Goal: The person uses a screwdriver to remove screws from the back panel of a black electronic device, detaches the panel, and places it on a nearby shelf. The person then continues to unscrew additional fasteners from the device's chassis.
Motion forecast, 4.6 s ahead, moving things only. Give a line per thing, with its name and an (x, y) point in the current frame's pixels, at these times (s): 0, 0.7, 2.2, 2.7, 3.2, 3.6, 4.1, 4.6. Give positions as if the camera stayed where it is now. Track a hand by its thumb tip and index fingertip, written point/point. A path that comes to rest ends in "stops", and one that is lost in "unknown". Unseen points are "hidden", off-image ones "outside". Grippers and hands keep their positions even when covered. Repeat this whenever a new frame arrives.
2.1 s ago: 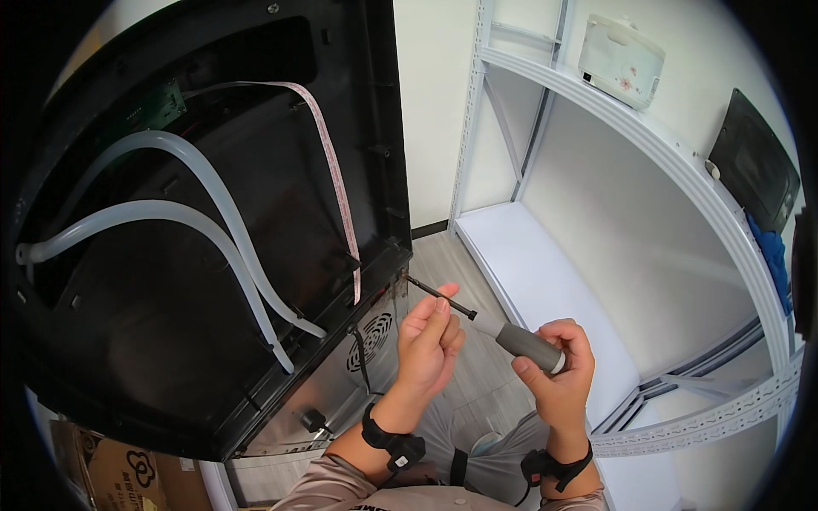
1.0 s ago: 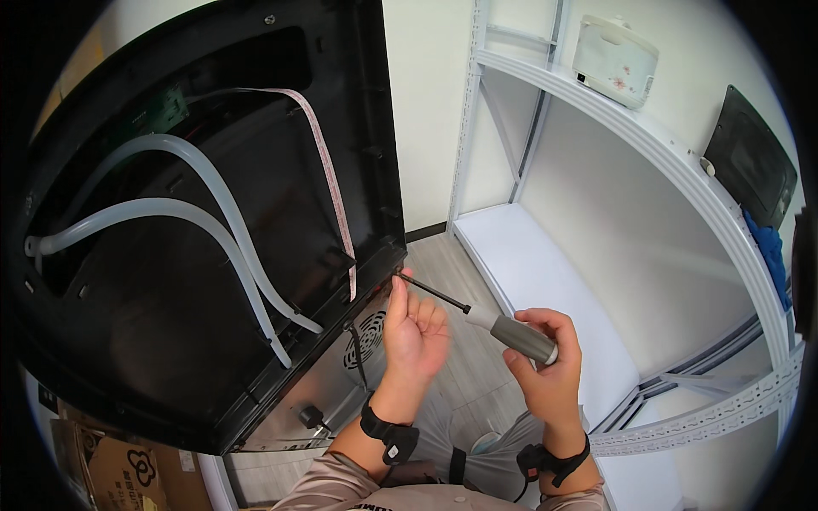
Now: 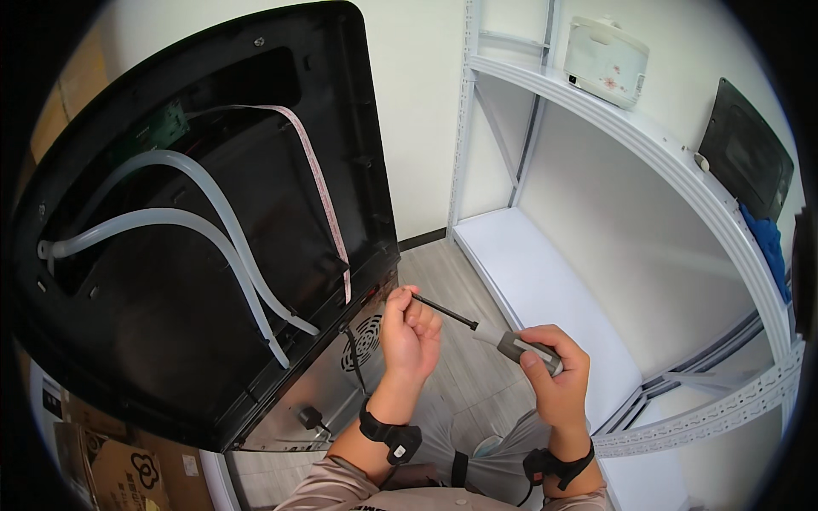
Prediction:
gray-handled screwdriver: (501, 340) (509, 339) (490, 326) stops
left hand: (404, 290)/(412, 290) (411, 297)/(422, 299) (396, 281)/(407, 265) (398, 282)/(408, 266) (399, 283)/(413, 268) (410, 283)/(428, 280) (411, 285)/(431, 273) (407, 284)/(421, 273)
right hand: (524, 355)/(526, 339) (536, 353)/(537, 340) (516, 333)/(515, 323) (511, 340)/(515, 325) (504, 349)/(516, 325) (502, 349)/(525, 310) (497, 346)/(513, 325) (496, 350)/(517, 325)

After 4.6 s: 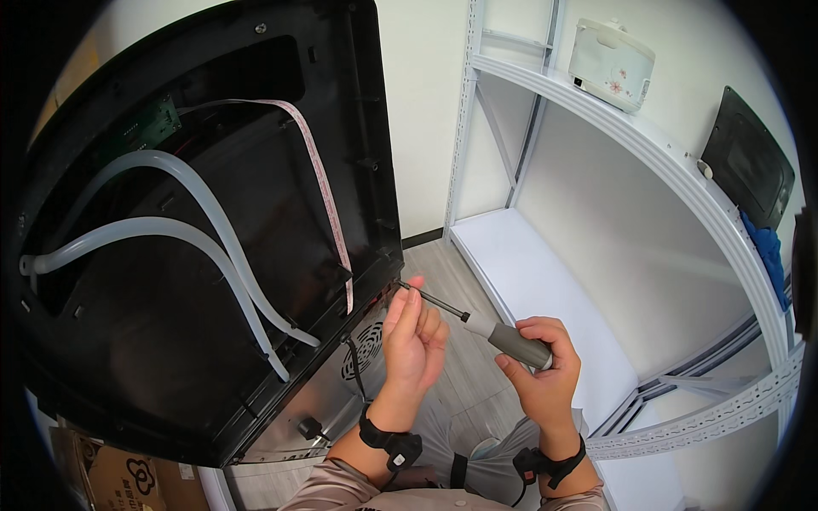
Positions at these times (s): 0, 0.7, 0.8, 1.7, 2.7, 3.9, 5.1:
gray-handled screwdriver: (492, 332) (495, 333) (496, 333) (499, 339) (519, 367) (494, 369) hidden
left hand: (410, 290)/(424, 279) (409, 289)/(427, 282) (400, 287)/(421, 275) (392, 283)/(407, 289) (411, 336)/(411, 351) (426, 320)/(439, 331) (483, 186)/(586, 284)
right hand: (501, 359)/(523, 334) (504, 359)/(526, 336) (504, 359)/(526, 336) (508, 364)/(532, 340) (527, 386)/(548, 365) (519, 380)/(509, 369) unknown

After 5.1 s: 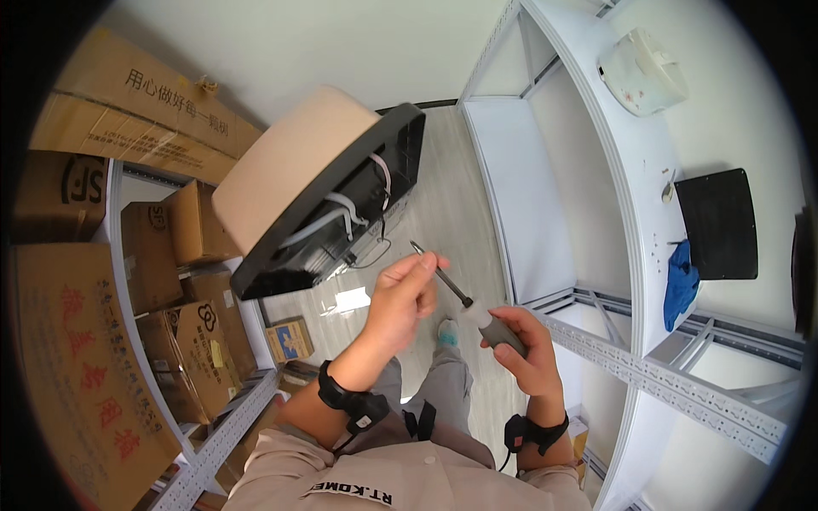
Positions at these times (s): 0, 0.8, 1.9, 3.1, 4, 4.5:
gray-handled screwdriver: (487, 324) (563, 492) (486, 495) (414, 306) (395, 308) (373, 314)
left hand: (427, 256)/(442, 269) (519, 481)/(537, 476) (406, 470)/(436, 472) (375, 297)/(386, 294) (360, 287)/(370, 282) (344, 291)/(349, 284)
right hand: (496, 347)/(492, 313) (568, 500)/(567, 482) (499, 508)/(495, 486) (428, 314)/(420, 297) (408, 321)/(405, 301) (385, 331)/(382, 313)

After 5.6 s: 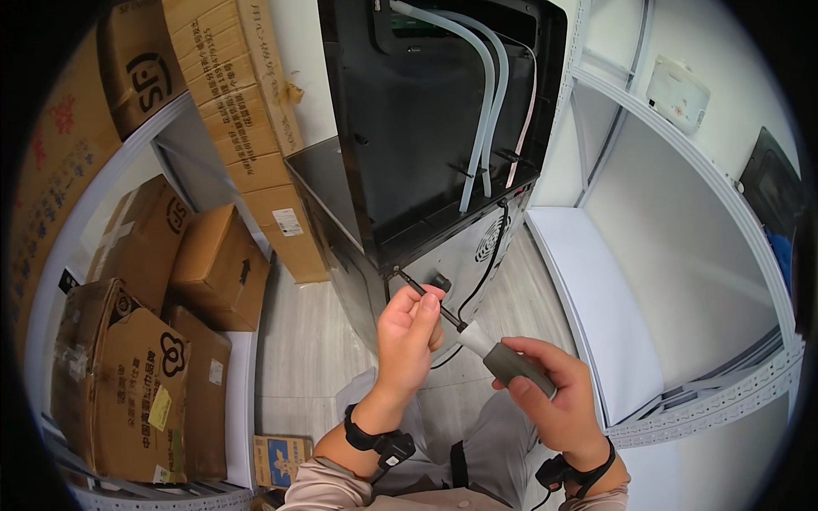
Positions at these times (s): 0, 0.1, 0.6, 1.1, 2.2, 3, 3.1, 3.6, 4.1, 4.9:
gray-handled screwdriver: (488, 350) (489, 350) (480, 355) (481, 353) (473, 360) (479, 354) (482, 352) (483, 354) (482, 354) (475, 358)
left hand: (428, 293)/(439, 296) (428, 294)/(440, 299) (428, 295)/(440, 328) (429, 294)/(442, 324) (422, 301)/(452, 324) (431, 304)/(463, 319) (435, 310)/(471, 323) (457, 338)/(491, 339) (458, 335)/(486, 338) (451, 332)/(477, 339)
right hand: (511, 383)/(507, 344) (508, 389)/(511, 346) (491, 391)/(504, 348) (490, 393)/(503, 347) (485, 401)/(506, 369) (492, 398)/(514, 359) (497, 392)/(516, 358) (496, 399)/(524, 359) (491, 397)/(525, 352) (483, 408)/(505, 363)

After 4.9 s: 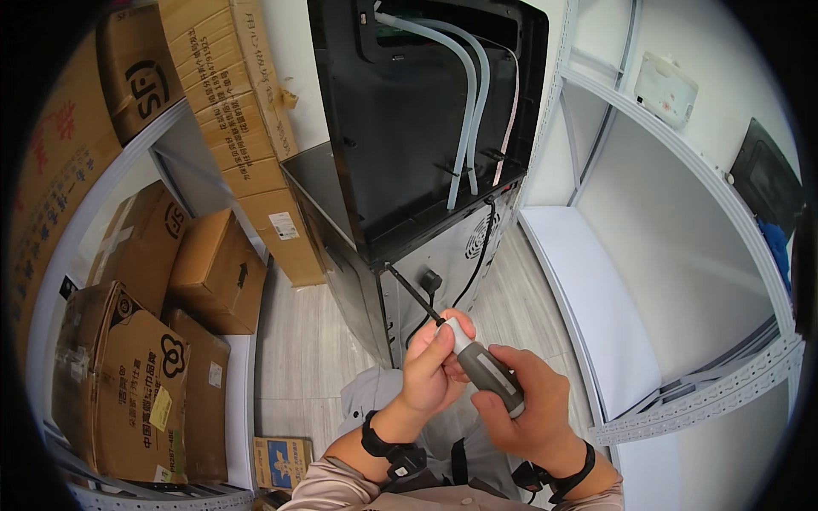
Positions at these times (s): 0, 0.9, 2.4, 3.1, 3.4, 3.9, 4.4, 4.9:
gray-handled screwdriver: (464, 347) (467, 342) (469, 342) (488, 351) (502, 365) (510, 365) (474, 349) (469, 342)
left hand: (440, 322)/(465, 330) (438, 332)/(470, 335) (380, 270)/(397, 259) (396, 282)/(406, 287) (398, 298)/(415, 305) (403, 309)/(412, 320) (423, 317)/(453, 317) (431, 317)/(460, 314)
right hand: (473, 396)/(493, 350) (483, 387)/(500, 346) (491, 380)/(502, 353) (507, 386)/(526, 358) (520, 395)/(540, 367) (526, 396)/(548, 368) (490, 387)/(515, 357) (482, 380)/(508, 349)

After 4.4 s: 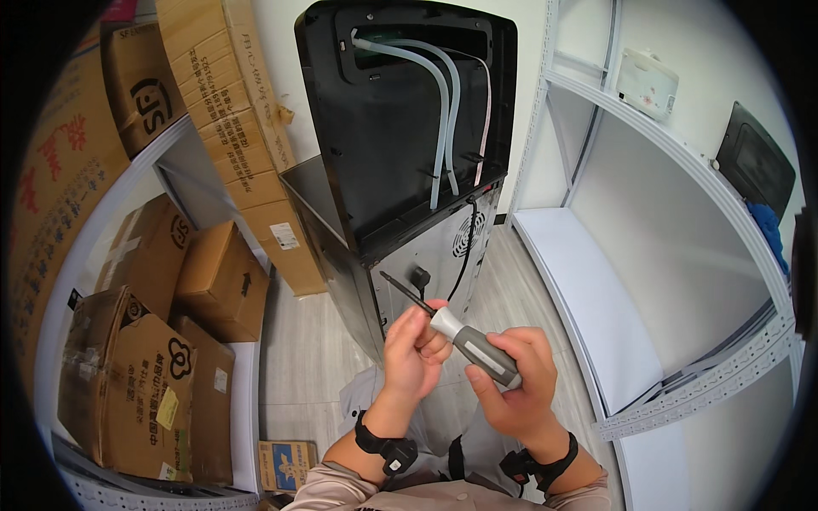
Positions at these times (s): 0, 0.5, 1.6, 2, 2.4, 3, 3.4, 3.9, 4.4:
gray-handled screwdriver: (458, 333) (452, 327) (440, 330) (446, 326) stops
left hand: (411, 307)/(439, 306) (418, 306)/(445, 303) (406, 306)/(430, 313) (415, 304)/(449, 307) (438, 312)/(464, 312) (429, 317)/(448, 322) (421, 319)/(453, 318) (429, 322)/(456, 324) (428, 319)/(447, 325)
right hand: (474, 367)/(494, 337) (466, 361)/(487, 329) (450, 370)/(459, 337) (458, 361)/(477, 326) (469, 357)/(487, 327) (463, 366)/(484, 341) (461, 375)/(482, 339) (465, 365)/(483, 332) (473, 365)/(481, 334)

